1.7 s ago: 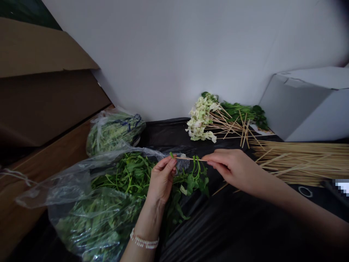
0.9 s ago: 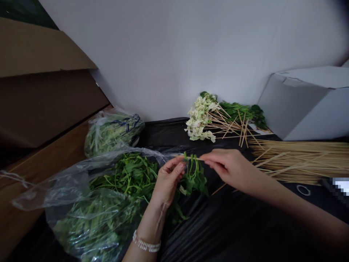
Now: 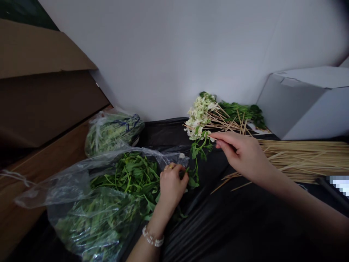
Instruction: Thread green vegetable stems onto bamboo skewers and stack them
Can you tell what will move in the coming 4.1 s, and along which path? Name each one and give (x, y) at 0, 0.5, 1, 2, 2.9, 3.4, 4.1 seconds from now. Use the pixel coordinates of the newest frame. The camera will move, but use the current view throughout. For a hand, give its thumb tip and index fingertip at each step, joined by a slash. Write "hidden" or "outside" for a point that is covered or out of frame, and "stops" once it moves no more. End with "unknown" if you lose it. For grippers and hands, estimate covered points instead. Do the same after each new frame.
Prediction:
bamboo skewer: (207, 136) (194, 152) (193, 156) (193, 161) (195, 154) (192, 158) (192, 161)
leafy green stem: (184, 175) (173, 158) (172, 159) (178, 162) hidden hidden hidden
leafy green stem: hidden hidden hidden hidden (181, 174) (169, 160) (175, 162)
left hand: (184, 173)/(186, 173) (174, 159)/(171, 154) (172, 158)/(172, 152) (179, 161)/(180, 160) (181, 173)/(183, 170) (170, 159)/(168, 154) (174, 161)/(172, 157)
right hand: (220, 142)/(208, 137) (213, 155)/(200, 153) (212, 160)/(198, 159) (208, 164)/(195, 163) (210, 158)/(198, 157) (211, 162)/(196, 159) (207, 164)/(195, 163)

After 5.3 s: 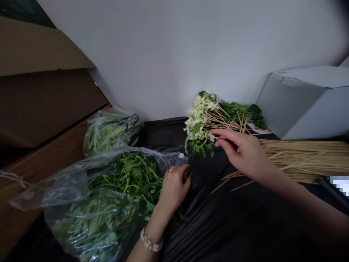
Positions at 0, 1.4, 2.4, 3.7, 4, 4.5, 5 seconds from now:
bamboo skewer: (206, 134) (192, 158) (192, 158) (202, 136) (201, 138) (198, 141) (194, 148)
leafy green stem: (189, 175) (170, 157) (173, 159) hidden hidden hidden hidden
leafy green stem: hidden hidden hidden hidden (176, 176) (169, 171) (167, 171)
left hand: (188, 178)/(191, 170) (172, 158)/(172, 152) (173, 159)/(171, 155) (174, 167)/(177, 167) (172, 176)/(174, 175) (167, 157)/(168, 152) (162, 158)/(160, 152)
right hand: (221, 140)/(210, 132) (208, 162)/(196, 159) (209, 163)/(196, 160) (219, 142)/(208, 138) (217, 145)/(205, 141) (215, 148)/(204, 145) (212, 154)/(199, 151)

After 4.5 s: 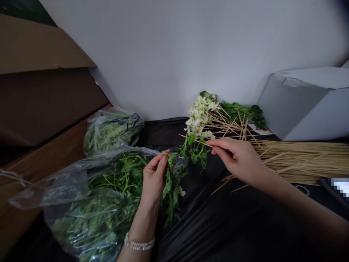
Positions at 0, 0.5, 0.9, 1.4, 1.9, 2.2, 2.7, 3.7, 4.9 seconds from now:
bamboo skewer: (200, 141) (195, 148) (191, 158) (190, 158) (189, 159) (189, 160) (192, 156) (197, 149) (190, 159)
leafy green stem: (170, 171) (167, 171) (172, 175) (173, 176) (174, 177) (177, 178) hidden hidden hidden
leafy green stem: hidden hidden hidden hidden hidden hidden hidden (132, 170) (170, 158)
left hand: (168, 157)/(169, 152) (163, 158)/(161, 152) (166, 157)/(164, 152) (168, 157)/(169, 152) (170, 158)/(170, 154) (175, 160)/(175, 158) (200, 183)/(204, 182) (140, 172)/(139, 163) (170, 159)/(169, 153)
right hand: (216, 149)/(205, 145) (213, 154)/(201, 151) (210, 164)/(195, 160) (208, 164)/(194, 161) (209, 165)/(194, 162) (208, 166)/(192, 164) (208, 162)/(195, 159) (212, 155)/(200, 152) (209, 165)/(195, 162)

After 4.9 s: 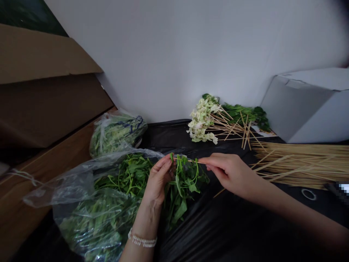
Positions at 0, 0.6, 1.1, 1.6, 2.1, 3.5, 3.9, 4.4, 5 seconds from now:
bamboo skewer: (193, 161) (195, 149) (188, 155) (211, 132) (233, 118) (234, 120) stops
bamboo skewer: hidden hidden hidden hidden hidden (205, 173) (200, 165) (199, 164) (197, 164)
leafy green stem: hidden hidden hidden hidden hidden (189, 180) (189, 167) (190, 170) (188, 171)
left hand: (172, 160)/(172, 155) (152, 154)/(160, 150) (172, 160)/(173, 158) (172, 157)/(177, 153) (175, 160)/(180, 156) (192, 176)/(194, 176) (191, 168)/(190, 161) (190, 168)/(191, 164) (189, 165)/(189, 162)
right hand: (211, 167)/(197, 164) (212, 158)/(200, 154) (211, 162)/(202, 162) (217, 145)/(211, 144) (244, 123)/(241, 118) (212, 171)/(210, 174) (209, 166)/(201, 167) (208, 166)/(199, 165) (207, 166)/(197, 165)

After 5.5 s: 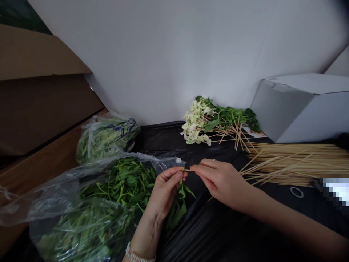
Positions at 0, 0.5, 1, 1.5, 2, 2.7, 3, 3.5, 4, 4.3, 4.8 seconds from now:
bamboo skewer: (189, 170) (188, 169) (197, 153) (195, 157) (192, 162) (190, 167) (190, 167) stops
leafy green stem: (183, 179) (176, 175) (196, 167) (196, 168) (194, 172) (194, 174) (195, 174) (194, 175) stops
leafy green stem: hidden hidden hidden (163, 182) (174, 179) (176, 175) (176, 176) stops
left hand: (184, 173)/(183, 169) (178, 170)/(177, 168) (164, 166)/(167, 164) (166, 177)/(161, 183) (172, 173)/(173, 174) (176, 169)/(174, 165) (175, 169)/(174, 163) (176, 170)/(176, 164) (175, 170)/(176, 164) (177, 171)/(179, 165) (177, 172)/(174, 169)
right hand: (199, 172)/(191, 175) (197, 174)/(191, 175) (206, 159)/(200, 159) (205, 161)/(199, 161) (202, 165)/(197, 166) (201, 168)/(195, 171) (201, 169)/(195, 171) (200, 170)/(194, 171) (199, 170)/(193, 171) (200, 172)/(193, 174) (199, 173)/(192, 174)

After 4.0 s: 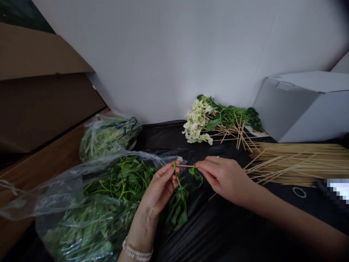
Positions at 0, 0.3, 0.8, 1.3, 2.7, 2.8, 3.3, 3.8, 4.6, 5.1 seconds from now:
bamboo skewer: (191, 167) (190, 167) (190, 168) (190, 172) (194, 153) (194, 153) (190, 159) (189, 162) stops
leafy green stem: (195, 173) (195, 174) (194, 175) (195, 181) (189, 162) (188, 162) (186, 168) (185, 170) stops
leafy green stem: (178, 176) (178, 177) (178, 176) (188, 180) (184, 159) (184, 159) (182, 165) (181, 167) (180, 170) (180, 170)
leafy green stem: hidden hidden hidden hidden (177, 186) (177, 180) (166, 169) stops
left hand: (177, 168)/(178, 162) (179, 169)/(180, 163) (179, 170)/(176, 167) (189, 176)/(186, 172) (171, 186)/(177, 185) (173, 179)/(177, 179) (164, 165)/(164, 161) (165, 163)/(163, 160) stops
right hand: (201, 169)/(195, 170) (201, 170)/(194, 172) (201, 171)/(193, 172) (199, 175)/(192, 178) (208, 157)/(201, 157) (208, 157)/(201, 157) (205, 163)/(198, 163) (203, 166)/(197, 167) (203, 167)/(196, 169) (203, 168)/(196, 170)

